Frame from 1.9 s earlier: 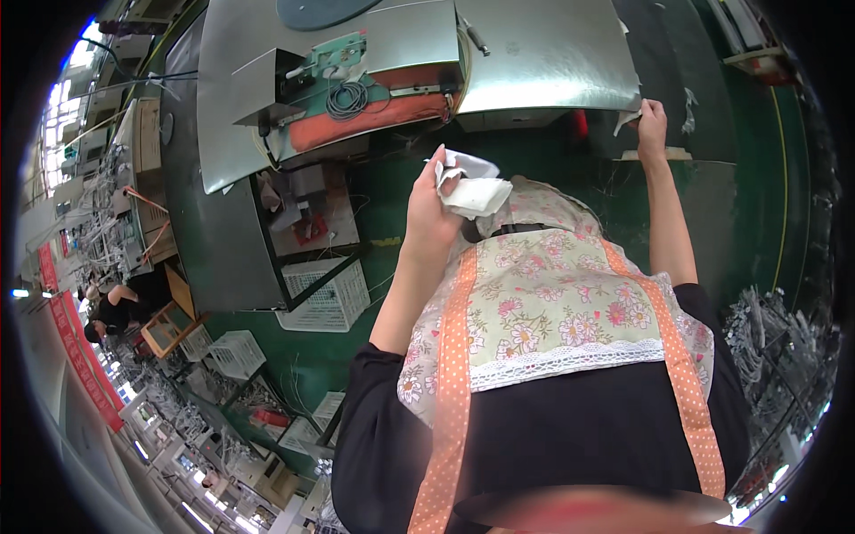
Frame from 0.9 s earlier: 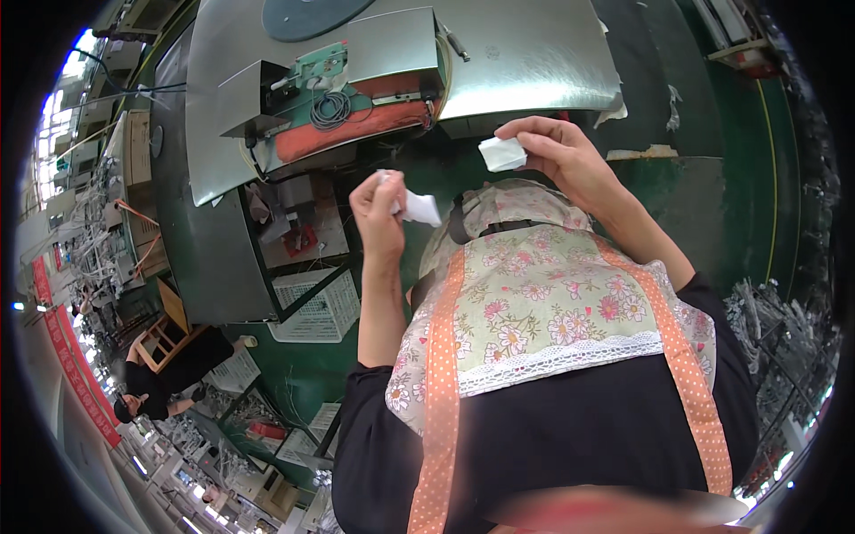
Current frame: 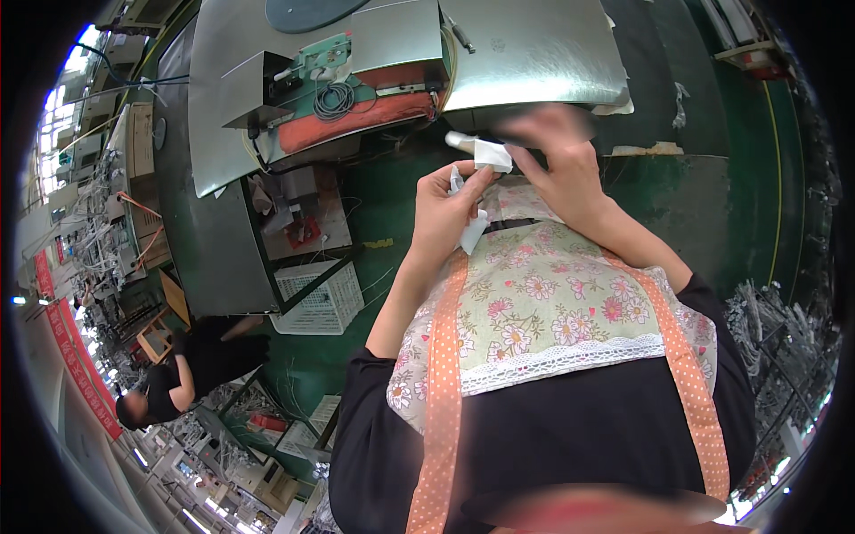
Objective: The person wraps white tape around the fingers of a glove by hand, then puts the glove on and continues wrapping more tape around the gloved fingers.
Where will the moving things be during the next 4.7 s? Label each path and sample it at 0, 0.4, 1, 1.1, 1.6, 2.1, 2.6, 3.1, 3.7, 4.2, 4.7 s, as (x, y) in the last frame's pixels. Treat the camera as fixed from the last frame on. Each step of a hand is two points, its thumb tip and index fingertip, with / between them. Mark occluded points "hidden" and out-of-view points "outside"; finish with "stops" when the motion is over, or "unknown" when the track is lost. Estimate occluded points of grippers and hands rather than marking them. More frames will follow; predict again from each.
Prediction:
crumpled white backing paper: (470, 227) (474, 240) (469, 241) (471, 244) (478, 238) (482, 241) (480, 202) (479, 242) (478, 234) (468, 229) (478, 228)
white tape piece: (489, 155) (488, 179) (483, 181) (476, 180) (461, 171) (484, 174) (450, 179) (460, 177) (464, 170) (470, 165) (483, 157)
left hand: (490, 168)/(494, 175) (490, 191)/(491, 185) (483, 193)/(486, 197) (487, 195)/(489, 200) (487, 191)/(486, 192) (489, 192)/(489, 194) (498, 186)/(490, 182) (478, 189)/(479, 192) (480, 180)/(479, 175) (479, 176)/(480, 178) (484, 159)/(490, 166)
right hand: (515, 151)/(510, 136) (505, 184)/(502, 177) (492, 175)/(490, 179) (486, 178)/(489, 180) (500, 152)/(488, 169) (502, 175)/(503, 167) (503, 169)/(502, 167) (492, 157)/(490, 168) (489, 164)/(492, 163) (498, 168)/(495, 157) (516, 117)/(494, 140)

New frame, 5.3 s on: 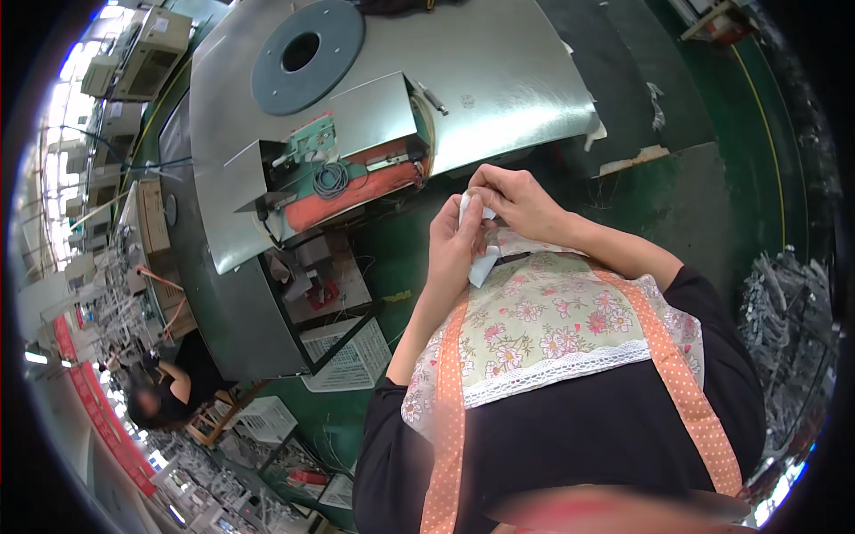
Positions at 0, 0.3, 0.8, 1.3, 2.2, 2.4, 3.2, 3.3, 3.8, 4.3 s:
crumpled white backing paper: (482, 264) (484, 256) (405, 258) (436, 244) (453, 225) (450, 230) (483, 236) (503, 219) hidden hidden
white tape piece: (476, 207) (492, 192) (743, 120) (662, 81) (571, 68) stops
left hand: (477, 201)/(481, 211) (486, 196)/(485, 210) (404, 223)/(400, 234) (426, 202)/(417, 221) (411, 193)/(418, 214) (406, 208)/(423, 216) (453, 225)/(489, 239) (466, 216)/(495, 236) (443, 275)/(452, 281) (446, 272)/(452, 279)
right hand: (474, 194)/(477, 194) (495, 172)/(499, 173) (739, 115)/(744, 121) (658, 68)/(656, 75) (521, 4)/(539, 15) (486, 36)/(488, 12) (492, 239)/(486, 228) (512, 216)/(506, 209) (557, 141)/(559, 133) (489, 51)/(485, 46)

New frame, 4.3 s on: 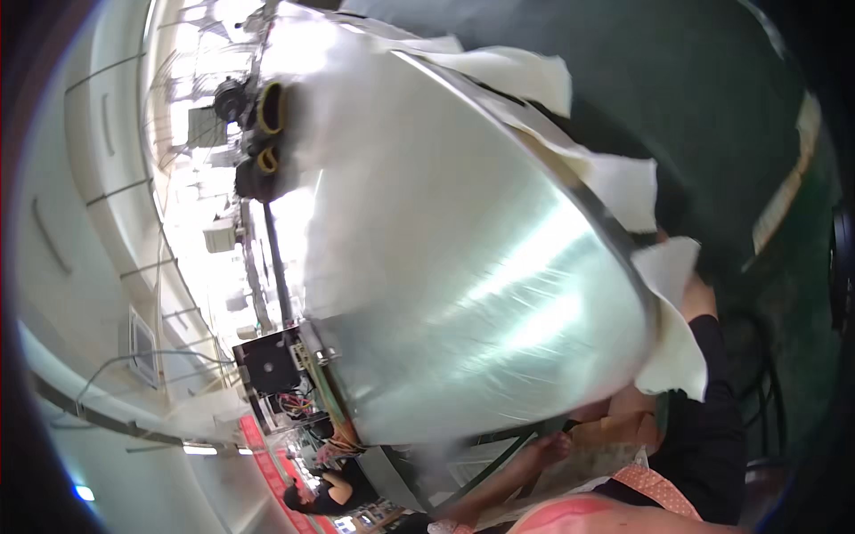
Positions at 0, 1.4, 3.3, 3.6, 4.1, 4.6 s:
dark knit glove with taped fingers: (265, 107) (265, 107) (361, 338) (333, 337) (323, 364) (327, 362)
left hand: (556, 433)/(566, 438) (324, 199)/(323, 175) (326, 342)/(285, 287) (272, 336)/(218, 293) (257, 346)/(173, 312) (239, 328)/(180, 281)
right hand: (478, 102)/(471, 96) (696, 448)/(705, 430) (318, 482)/(310, 490) (309, 478)/(302, 484) (301, 491)/(293, 497) (306, 491)/(299, 496)

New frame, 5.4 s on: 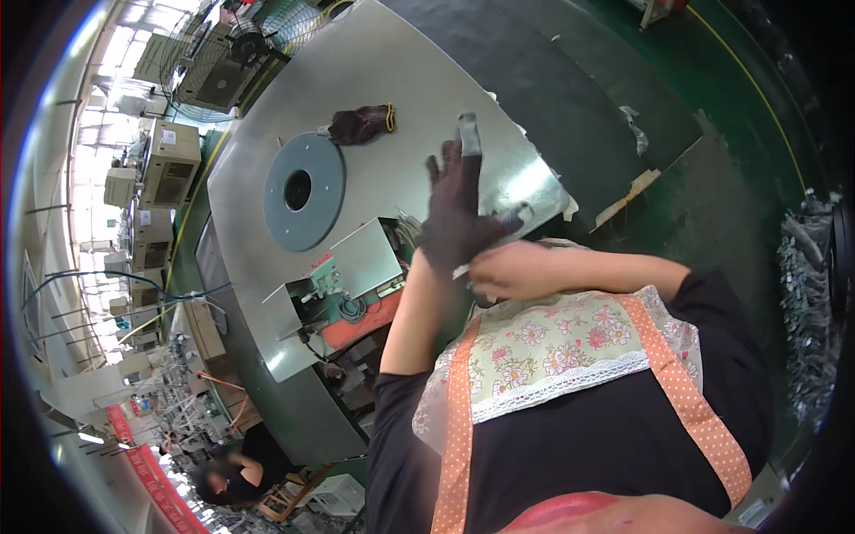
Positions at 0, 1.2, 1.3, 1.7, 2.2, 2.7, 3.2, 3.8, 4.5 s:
dark knit glove with taped fingers: (458, 214) (448, 272) (452, 273) (446, 280) (447, 284) (452, 286) (451, 287) (464, 275) (464, 287)
left hand: (525, 216)/(473, 128) (519, 255)/(483, 176) (511, 286)/(480, 180) (504, 304)/(488, 195) (461, 242)/(482, 203) (413, 245)/(478, 208) (419, 266)/(490, 208) (515, 260)/(497, 225) (519, 270)/(493, 221)
right hand: (484, 288)/(489, 279) (507, 186)/(476, 151) (503, 192)/(484, 165) (487, 210)/(478, 187) (479, 194)/(468, 191) (477, 208)/(464, 208) (493, 199)/(492, 200) (486, 219)/(487, 211) (485, 220)/(484, 208)

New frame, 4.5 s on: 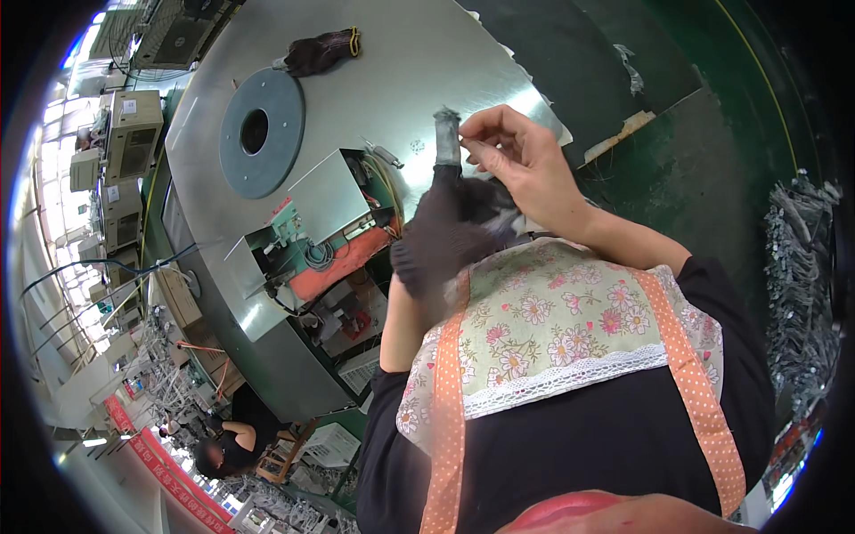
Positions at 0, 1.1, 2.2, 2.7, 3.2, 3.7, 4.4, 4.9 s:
dark knit glove with taped fingers: (444, 230) (441, 255) (438, 253) (439, 244) (437, 242) (436, 241) (416, 230) (437, 261)
left hand: (509, 210)/(476, 151) (408, 210)/(489, 186) (498, 231)/(485, 181) (495, 225)/(493, 171) (477, 227)/(488, 170) (452, 223)/(468, 164) (470, 212)/(468, 174) (496, 272)/(501, 213)
right hand: (468, 149)/(466, 134) (515, 185)/(513, 181) (499, 166)/(478, 152) (472, 158)/(449, 134) (461, 149)/(434, 133) (476, 148)/(448, 136) (524, 208)/(509, 179) (516, 210)/(488, 182)

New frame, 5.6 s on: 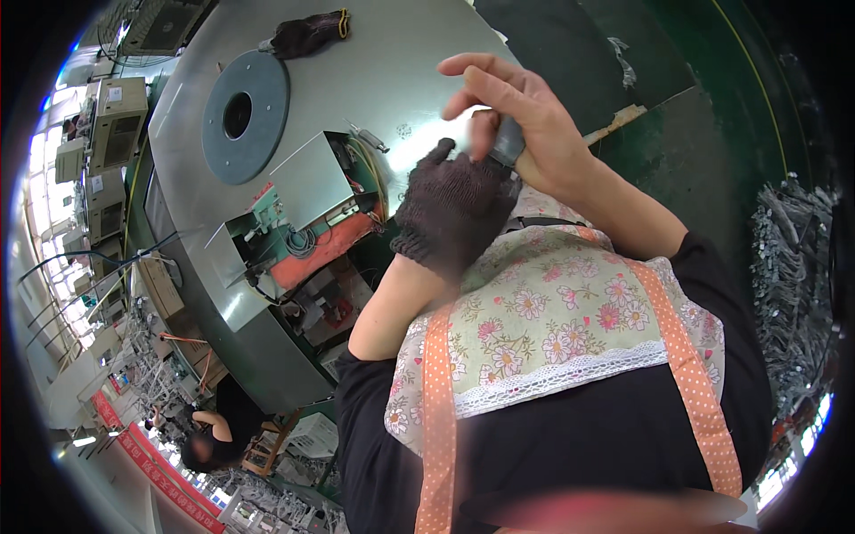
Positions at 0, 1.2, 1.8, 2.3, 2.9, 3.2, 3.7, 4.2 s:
dark knit glove with taped fingers: (454, 208) (465, 192) (468, 197) (424, 183) (441, 224) (444, 229) (441, 235) (439, 241)
left hand: (507, 192)/(506, 163) (518, 176)/(507, 124) (472, 137)/(494, 118) (470, 161)/(405, 102) (505, 208)/(482, 138) (497, 224)/(483, 172) (442, 226)/(472, 162) (508, 240)/(497, 179)
right hand: (480, 80)/(441, 80) (502, 67)/(446, 77) (455, 94)/(443, 80) (530, 68)/(517, 61) (475, 140)/(460, 128) (481, 146)/(462, 134) (479, 154)/(451, 131) (496, 160)/(466, 132)

